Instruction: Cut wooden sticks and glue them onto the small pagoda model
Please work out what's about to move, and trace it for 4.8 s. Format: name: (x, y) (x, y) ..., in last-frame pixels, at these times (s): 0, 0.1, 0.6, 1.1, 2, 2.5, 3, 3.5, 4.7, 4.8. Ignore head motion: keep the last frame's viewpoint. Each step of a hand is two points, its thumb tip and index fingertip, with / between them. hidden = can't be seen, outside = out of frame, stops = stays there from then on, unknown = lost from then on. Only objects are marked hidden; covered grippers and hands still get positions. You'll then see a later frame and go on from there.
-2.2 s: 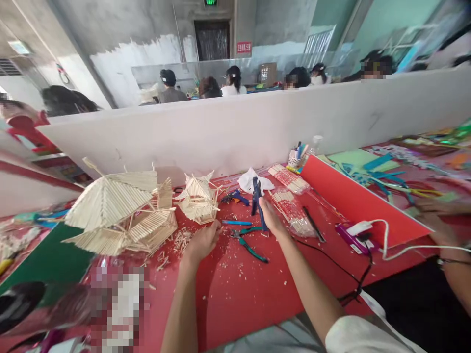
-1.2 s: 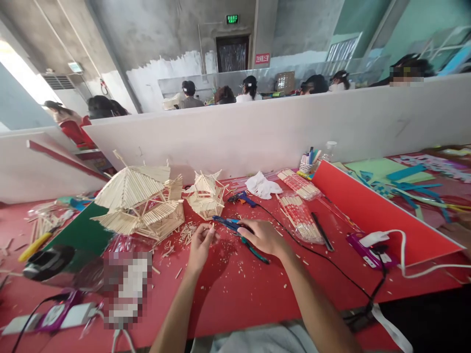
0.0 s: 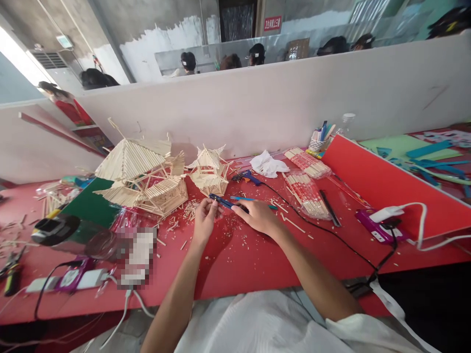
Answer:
dark blue cutting pliers: (226, 204) (226, 204) (222, 205) (234, 196) (258, 189) (261, 187) stops
short wooden stick: (213, 201) (213, 201) (211, 201) (215, 203) (221, 206) (225, 201) (223, 182) stops
left hand: (218, 201)/(217, 207) (218, 201)/(217, 207) (217, 202)/(216, 209) (216, 204)/(215, 207) (219, 208)/(223, 206) (220, 206)/(223, 204) (223, 190)/(226, 187) (216, 189)/(222, 182) stops
right hand: (232, 207)/(234, 210) (231, 207)/(234, 211) (229, 208)/(233, 216) (240, 200)/(244, 206) (257, 196)/(263, 185) (233, 203)/(229, 201) (226, 181)/(223, 183) (234, 162)/(231, 167) (224, 179)/(222, 176) (224, 179)/(222, 176)

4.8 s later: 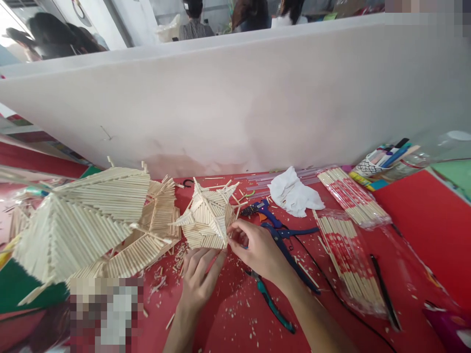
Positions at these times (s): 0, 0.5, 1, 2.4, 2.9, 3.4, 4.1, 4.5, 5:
light blue marker pen: hidden hidden hidden hidden hidden hidden (245, 253) (253, 240) (251, 244)
translucent marker cap: hidden hidden hidden hidden hidden hidden (239, 255) (243, 241) (242, 243)
left hand: (215, 262)/(227, 254) (215, 252)/(220, 247) (218, 250)/(221, 248) (213, 257)/(227, 250) (216, 257)/(222, 255) (213, 260)/(227, 253) stops
right hand: (230, 240)/(228, 237) (229, 239)/(229, 238) (228, 240)/(228, 238) (229, 239)/(229, 238) (229, 240)/(229, 238) (228, 240)/(228, 237) (250, 252)/(247, 250) (254, 245)/(252, 246) (250, 249)/(246, 244)

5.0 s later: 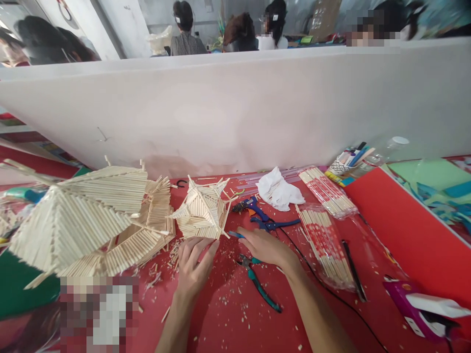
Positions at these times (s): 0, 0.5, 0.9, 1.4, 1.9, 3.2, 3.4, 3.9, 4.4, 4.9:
light blue marker pen: (241, 236) (245, 227) (239, 237) (247, 248) (254, 231) (238, 226) (238, 226) (238, 226) (239, 226) (249, 220)
translucent marker cap: (233, 233) (242, 222) (236, 236) (230, 243) stops
right hand: (241, 240)/(237, 237) (244, 227)/(238, 232) (238, 237)/(237, 235) (251, 252)/(239, 235) (243, 220)/(234, 229) (224, 233)/(225, 235) (223, 233)/(224, 236) (224, 235)/(225, 237) (224, 234)/(226, 237) (233, 227)/(233, 228)

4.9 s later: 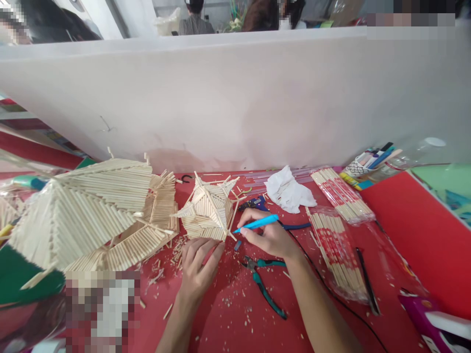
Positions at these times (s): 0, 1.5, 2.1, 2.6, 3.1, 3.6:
light blue marker pen: (258, 224) (256, 280) (256, 286) (250, 290) (249, 289) (250, 285)
translucent marker cap: (238, 245) (230, 291) (206, 283) (214, 283) (217, 285) (224, 292)
short wooden stick: (232, 236) (210, 264) (200, 266) (207, 266) (209, 268) (216, 272)
left hand: (213, 252)/(224, 246) (221, 277)/(227, 274) (199, 273)/(200, 265) (204, 274)/(206, 266) (207, 277)/(208, 269) (212, 282)/(213, 274)
right hand: (241, 230)/(241, 231) (233, 285)/(240, 274) (248, 281)/(231, 273) (235, 289)/(233, 281) (238, 289)/(230, 283) (236, 293)/(233, 278)

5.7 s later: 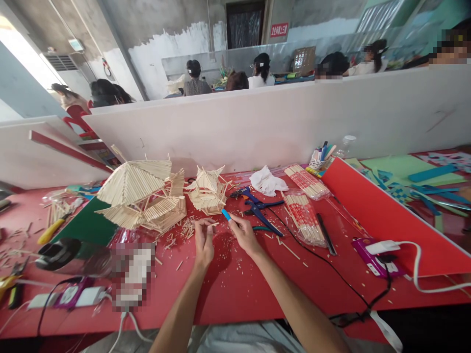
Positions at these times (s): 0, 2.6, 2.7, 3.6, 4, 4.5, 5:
light blue marker pen: (228, 217) (241, 216) (242, 215) (236, 217) (228, 221) (199, 224) hidden
translucent marker cap: (224, 211) (240, 213) (240, 213) (234, 215) (224, 215) (195, 222) hidden
short wooden stick: (213, 225) (223, 230) (223, 230) (222, 231) (216, 230) (214, 232) (209, 226)
left hand: (210, 226)/(211, 227) (219, 232)/(220, 233) (219, 232)/(220, 233) (217, 232)/(219, 233) (211, 233)/(215, 234) (209, 235)/(213, 237) (204, 231)/(205, 230)
right hand: (228, 219)/(221, 218) (238, 214)/(240, 230) (239, 213)/(239, 229) (233, 217)/(234, 224) (219, 222)/(217, 216) (195, 227)/(195, 222) unknown

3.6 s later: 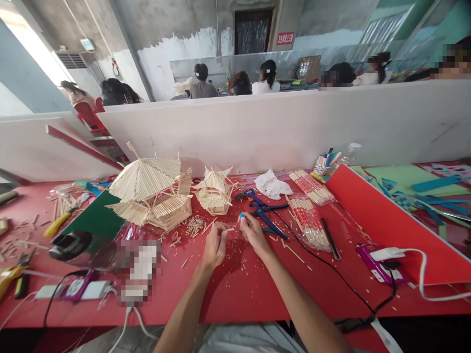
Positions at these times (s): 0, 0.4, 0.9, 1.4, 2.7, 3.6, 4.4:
light blue marker pen: (242, 218) (234, 222) (205, 223) hidden (232, 215) stops
translucent marker cap: (241, 216) (231, 215) (202, 221) hidden (220, 216) stops
short wooden stick: (229, 230) (224, 229) (222, 231) (217, 225) (235, 227) (231, 229) (228, 226)
left hand: (225, 232)/(226, 233) (219, 232)/(222, 233) (218, 234)/(221, 236) (212, 230)/(213, 228) (236, 233)/(237, 223) (232, 232)/(232, 223) (230, 229)/(231, 223)
right hand: (240, 217)/(240, 224) (227, 221)/(223, 216) (203, 226)/(202, 220) unknown

